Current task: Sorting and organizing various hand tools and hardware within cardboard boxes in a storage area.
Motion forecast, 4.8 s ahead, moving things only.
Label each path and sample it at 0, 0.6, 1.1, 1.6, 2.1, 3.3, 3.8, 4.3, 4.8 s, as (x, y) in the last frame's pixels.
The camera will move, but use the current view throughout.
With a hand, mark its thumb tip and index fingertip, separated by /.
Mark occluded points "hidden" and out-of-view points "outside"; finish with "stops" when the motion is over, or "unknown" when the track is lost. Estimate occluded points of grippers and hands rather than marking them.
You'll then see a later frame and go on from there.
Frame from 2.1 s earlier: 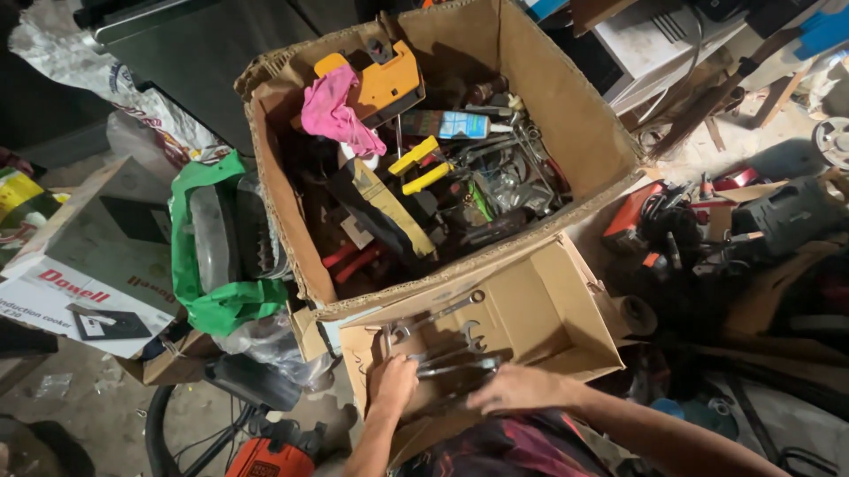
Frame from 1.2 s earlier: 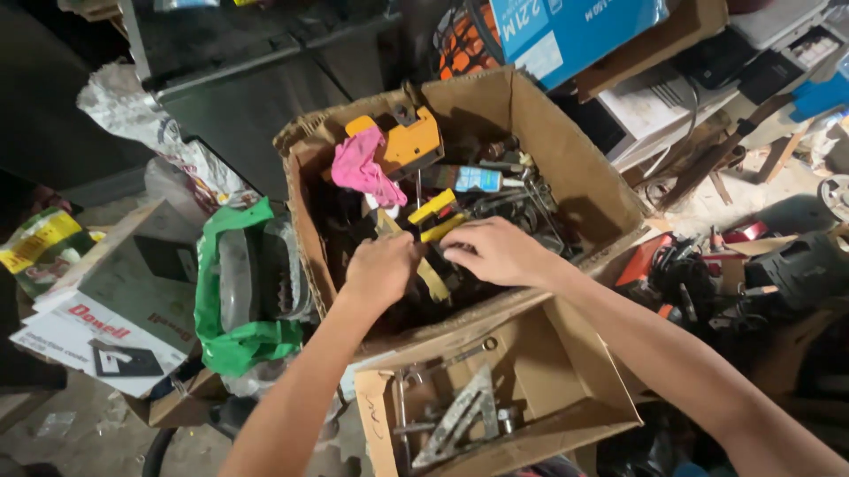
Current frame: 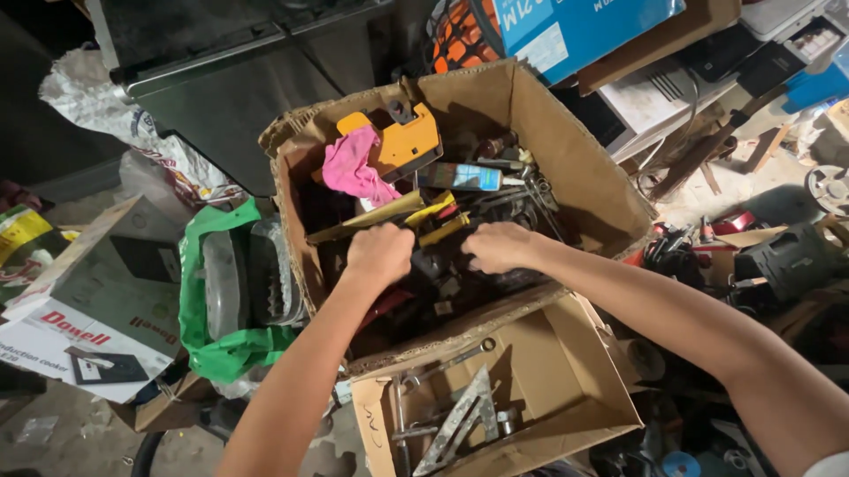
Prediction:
red-handled black crimping pliers: (389, 305) hidden hidden hidden (391, 305) (542, 287) (547, 376) (515, 384) (518, 394)
black-handled nut driver: hidden hidden hidden (460, 265) (463, 272) (671, 288) (579, 362) (555, 360) (543, 352)
left hand: (399, 249)/(400, 246) (413, 315)/(416, 303) (423, 306)/(410, 291) (442, 273)/(430, 260) (441, 279)/(424, 283) (503, 317)/(490, 253) (537, 373)/(529, 363) (505, 385)/(500, 372) (500, 394)/(500, 386)
right hand: (473, 266)/(472, 256) (471, 271)/(469, 268) (474, 269)/(475, 263) (466, 287)/(441, 261) (480, 293)/(468, 284) (650, 310)/(637, 284) (568, 365)/(563, 352) (550, 362)/(548, 350) (544, 380)/(546, 372)

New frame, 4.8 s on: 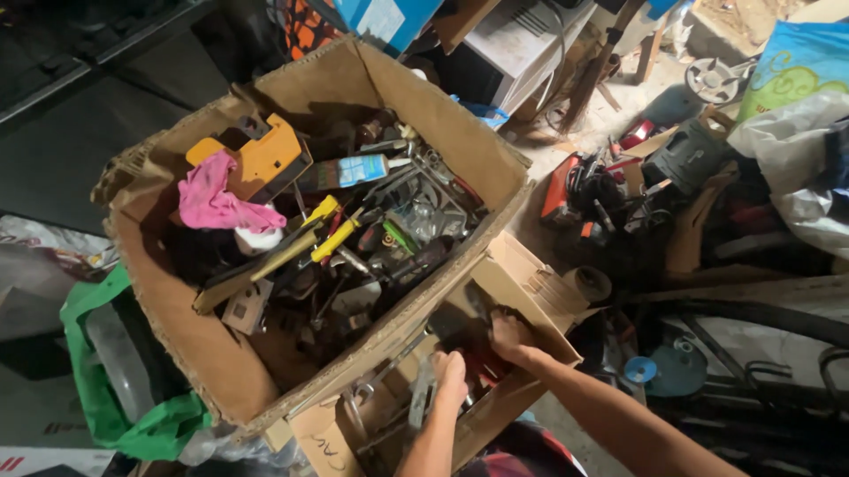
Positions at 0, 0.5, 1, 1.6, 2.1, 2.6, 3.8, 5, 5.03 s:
red-handled black crimping pliers: (471, 351) (481, 341) (465, 327) stops
red-handled screwdriver: hidden hidden hidden hidden hidden (347, 251) (440, 332) (452, 347) (452, 347)
left hand: (458, 356)/(457, 348) (467, 337)/(462, 334) (409, 367)/(408, 346) (324, 285)/(325, 282) (320, 294)/(323, 290) (317, 252)/(309, 259) (429, 370)/(424, 375) (229, 271)/(222, 268) (251, 259)/(244, 257)
right hand: (491, 329)/(492, 320) (478, 322)/(482, 308) (456, 275)/(453, 270) (418, 256)/(432, 259) (416, 259)/(428, 261) (411, 257)/(412, 251) (452, 356)/(459, 339) (434, 181)/(440, 169) (423, 186)/(430, 173)

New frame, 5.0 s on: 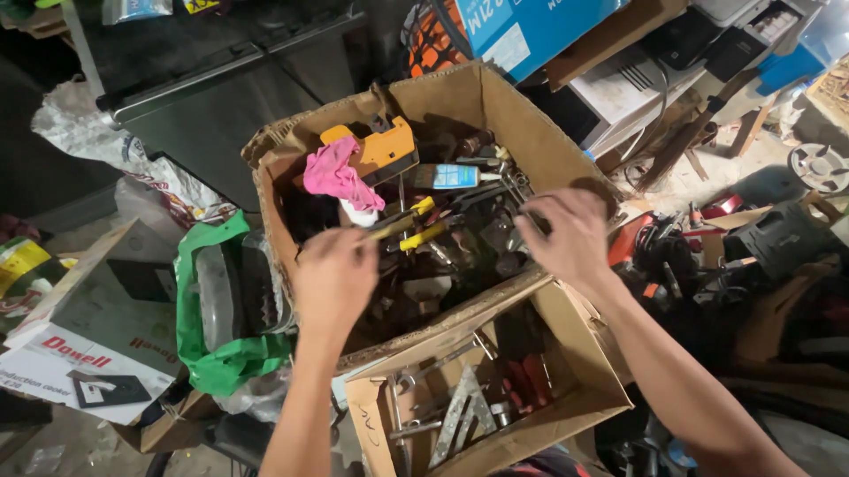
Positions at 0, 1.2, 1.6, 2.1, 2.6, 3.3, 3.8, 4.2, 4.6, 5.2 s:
silver locking pliers: hidden hidden (471, 231) (529, 181) (615, 228) (623, 258) (613, 262) (548, 340) (518, 360) (504, 371)
short steel wrench: hidden hidden hidden hidden hidden hidden hidden (513, 303) (438, 369) (443, 366)
left hand: (366, 245)/(360, 242) (436, 238)/(444, 227) (434, 245)/(463, 213) (447, 217)/(457, 204) (464, 216)/(463, 217) (497, 205)/(495, 197) (486, 216)/(482, 220) (499, 320)/(485, 327) (438, 385)/(435, 379) (432, 386)/(434, 378)
right hand: (525, 217)/(534, 207) (505, 228)/(510, 215) (462, 186)/(451, 218) (518, 157)/(517, 162) (591, 212)/(579, 179) (615, 229)/(596, 207) (603, 239)/(581, 219) (532, 350)/(524, 341) (508, 358)/(496, 343) (492, 375)/(487, 361)

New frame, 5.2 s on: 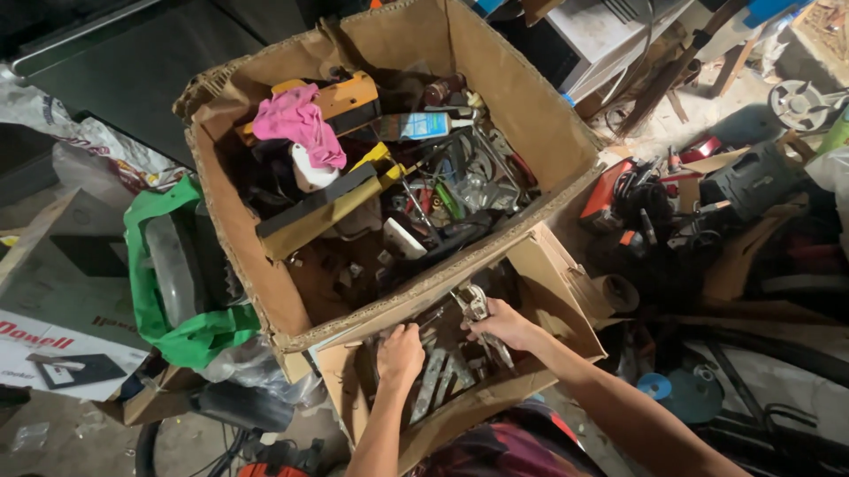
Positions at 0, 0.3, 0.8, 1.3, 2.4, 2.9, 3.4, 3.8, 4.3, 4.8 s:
silver locking pliers: (483, 325) (480, 325) (513, 298) stops
short steel wrench: (422, 322) (422, 331) (391, 338) hidden hidden hidden hidden hidden hidden hidden
long silver ring wrench: hidden hidden hidden hidden (514, 142) (527, 123) (549, 117) (532, 126) (500, 165) (482, 297)
open-end steel wrench: hidden hidden hidden hidden hidden hidden hidden (408, 126) (401, 176) (458, 314)
left hand: (412, 342)/(413, 335) (412, 339)/(414, 333) (422, 344)/(425, 340) (442, 334)/(441, 326) (451, 157)/(452, 156) (508, 168)/(514, 145) (486, 149)/(494, 122) (416, 123)/(408, 131) (412, 174)/(409, 180) (465, 329)/(461, 320)
right hand: (471, 329)/(466, 316) (474, 335)/(465, 319) (504, 303)/(504, 288) (513, 268)/(511, 262) (514, 143)/(521, 150) (527, 118)/(523, 109) (546, 121)/(539, 112) (532, 129)/(524, 119) (501, 167)/(489, 159) (487, 323)/(482, 320)

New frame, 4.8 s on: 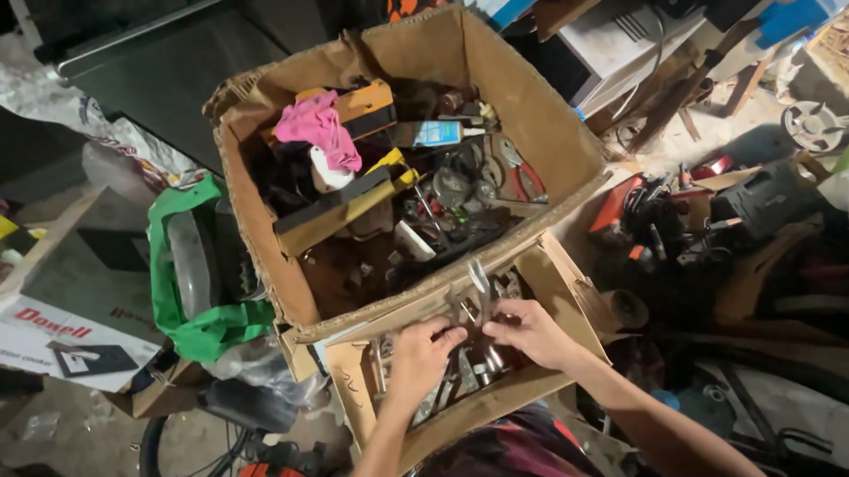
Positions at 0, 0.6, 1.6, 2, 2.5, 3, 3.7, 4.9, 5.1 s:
long silver ring wrench: (484, 302) (495, 323) (499, 325) hidden hidden hidden hidden hidden hidden
silver and black tape measure: (452, 183) (452, 183) (452, 183) (452, 183) (452, 183) (428, 186) (508, 227) (503, 312) (501, 310)
left hand: (467, 333)/(463, 324) (477, 339)/(478, 337) (483, 338)/(475, 337) (502, 326)/(496, 310) (414, 181)/(420, 171) (410, 168)/(413, 169) (320, 235)/(326, 229) (460, 294)/(456, 290) (456, 302)/(461, 308)
right hand: (488, 328)/(484, 325) (506, 330)/(508, 327) (505, 345)/(512, 343) (504, 336)/(499, 324) (463, 178)/(466, 165) (431, 213)/(449, 192) (500, 248)/(488, 209) (492, 345)/(482, 277) (515, 327)/(490, 284)

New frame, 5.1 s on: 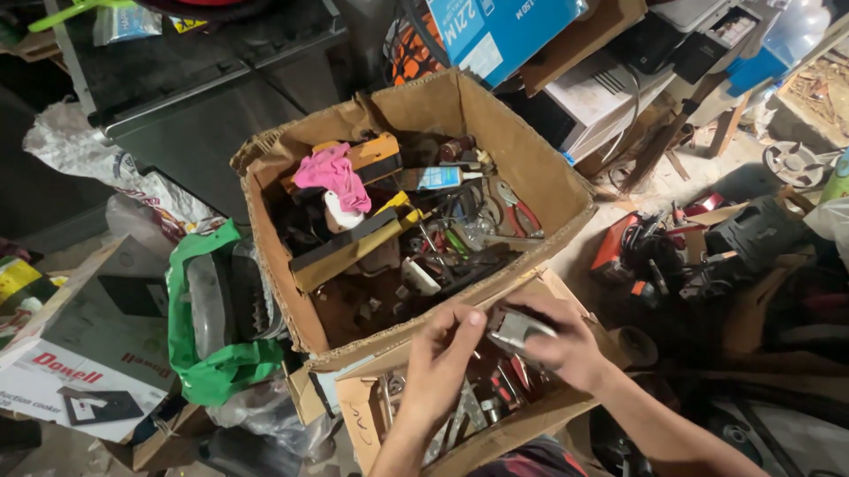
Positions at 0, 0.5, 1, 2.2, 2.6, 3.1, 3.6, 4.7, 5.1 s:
silver and black tape measure: (519, 329) (493, 355) (438, 384) (412, 385) stops
small dark red tool: hidden hidden hidden hidden hidden (478, 193) (513, 303) hidden hidden
left hand: (478, 320)/(482, 327) (471, 352)/(472, 349) (438, 390)/(427, 384) (459, 250)/(461, 249) (472, 266)/(486, 253) (485, 196)/(472, 185) (511, 309)/(494, 287) (492, 220)/(490, 221) (503, 221)/(505, 215)
right hand: (533, 343)/(507, 305) (499, 330)/(472, 332) (445, 391)/(444, 376) (506, 271)/(511, 265) (504, 286)/(512, 271) (504, 282)/(512, 270) (530, 329)/(522, 303) (548, 230)/(545, 227) (548, 240)/(544, 235)

